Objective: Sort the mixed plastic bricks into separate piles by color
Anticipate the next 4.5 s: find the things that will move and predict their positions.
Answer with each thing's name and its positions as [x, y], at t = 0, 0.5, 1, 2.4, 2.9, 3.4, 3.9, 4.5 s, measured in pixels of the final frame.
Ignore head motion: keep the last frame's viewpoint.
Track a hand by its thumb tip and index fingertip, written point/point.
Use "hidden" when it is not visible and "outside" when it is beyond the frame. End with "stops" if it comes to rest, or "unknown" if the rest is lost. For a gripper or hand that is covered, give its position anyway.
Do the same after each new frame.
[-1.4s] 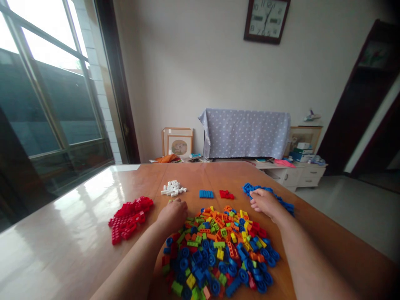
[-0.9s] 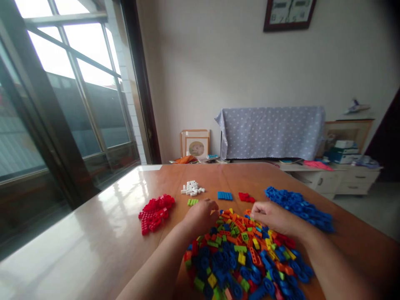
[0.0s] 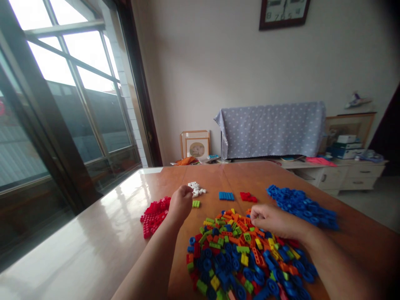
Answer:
left hand: [190, 195]/[193, 192] [189, 196]/[192, 194] [199, 209]/[201, 212] [208, 223]/[210, 227] [208, 222]/[210, 224] [210, 224]/[213, 221] [193, 206]/[195, 204] [184, 201]/[186, 201]
right hand: [253, 221]/[256, 225] [255, 220]/[258, 223] [256, 220]/[259, 224] [246, 222]/[248, 225] [250, 218]/[250, 223] [246, 218]/[248, 222] stops

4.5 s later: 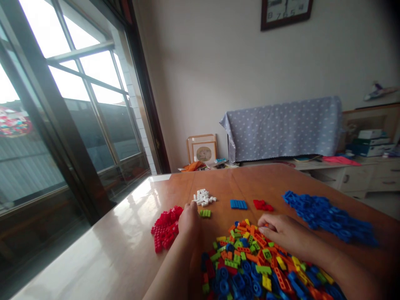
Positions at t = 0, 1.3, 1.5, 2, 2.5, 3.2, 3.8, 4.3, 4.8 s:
lime green brick: hidden hidden hidden hidden [229, 223] [209, 210] hidden hidden hidden
left hand: [195, 210]/[196, 211] [198, 214]/[200, 215] [197, 215]/[200, 211] [226, 224]/[227, 222] [223, 225]/[226, 224] [208, 212]/[206, 213] [216, 222]/[218, 223] [247, 251]/[245, 238] [244, 241]/[247, 242]
right hand: [262, 229]/[264, 233] [263, 229]/[264, 233] [263, 229]/[264, 232] [262, 229]/[263, 232] [262, 230]/[263, 233] [263, 229]/[263, 232] [264, 230]/[262, 231] [263, 248]/[256, 238] [261, 235]/[257, 236]

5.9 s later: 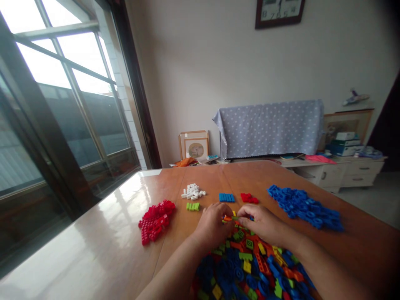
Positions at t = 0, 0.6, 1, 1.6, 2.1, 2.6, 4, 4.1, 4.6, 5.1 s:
lime green brick: hidden [208, 197] [192, 206] [192, 206] [192, 207] hidden hidden hidden hidden hidden
left hand: [231, 224]/[232, 218] [205, 203]/[204, 202] [192, 206]/[190, 207] [193, 208]/[192, 207] [192, 209]/[194, 206] [186, 208]/[190, 199] [203, 211]/[207, 206] [206, 217]/[211, 214] [210, 231]/[214, 232] [203, 220]/[204, 219]
right hand: [239, 219]/[240, 223] [240, 215]/[236, 209] [241, 216]/[238, 213] [243, 213]/[239, 212] [243, 213]/[239, 213] [243, 213]/[239, 213] [248, 216]/[241, 215] stops

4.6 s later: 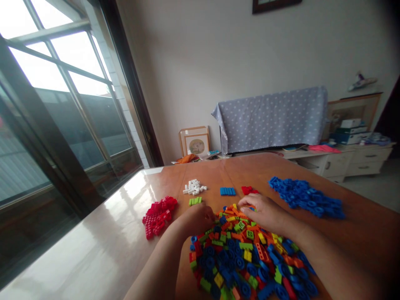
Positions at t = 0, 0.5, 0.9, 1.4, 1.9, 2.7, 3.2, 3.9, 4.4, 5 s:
lime green brick: hidden [212, 214] [198, 210] hidden hidden hidden hidden hidden hidden hidden
left hand: [211, 224]/[215, 224] [204, 213]/[205, 212] [196, 216]/[197, 209] [190, 212]/[189, 212] [191, 203]/[189, 205] [191, 204]/[191, 204] [209, 214]/[211, 214] [215, 224]/[217, 225] [217, 222]/[218, 218] [217, 228]/[220, 229]
right hand: [244, 209]/[239, 209] [245, 209]/[240, 208] [244, 208]/[240, 209] [244, 210]/[242, 212] [244, 211]/[241, 214] [244, 210]/[241, 212] [242, 220]/[234, 216] [246, 217]/[249, 220] [245, 217]/[240, 214] [243, 217]/[240, 216]

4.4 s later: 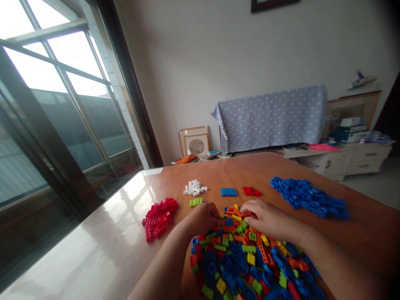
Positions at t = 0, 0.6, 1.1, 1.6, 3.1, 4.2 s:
left hand: [218, 224]/[219, 220] [219, 230]/[222, 231] [207, 218]/[206, 218] [213, 220]/[210, 213] [188, 205]/[188, 204] [190, 207]/[193, 203]

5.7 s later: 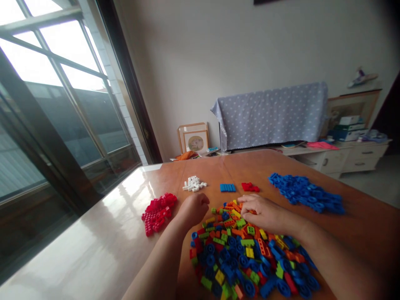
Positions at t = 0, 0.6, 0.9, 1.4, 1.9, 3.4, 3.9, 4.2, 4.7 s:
left hand: [204, 207]/[208, 205] [219, 224]/[222, 224] [220, 222]/[221, 223] [229, 221]/[221, 226] [221, 225]/[223, 224] [216, 214]/[221, 213] [214, 214]/[219, 211] [215, 213]/[219, 215] [218, 223]/[223, 224]
right hand: [246, 215]/[245, 221] [239, 222]/[234, 223] [238, 218]/[233, 213] [242, 211]/[236, 209] [266, 183]/[260, 181] [249, 209]/[243, 208] [239, 214]/[232, 214] [244, 203]/[242, 206] [243, 207]/[238, 209]

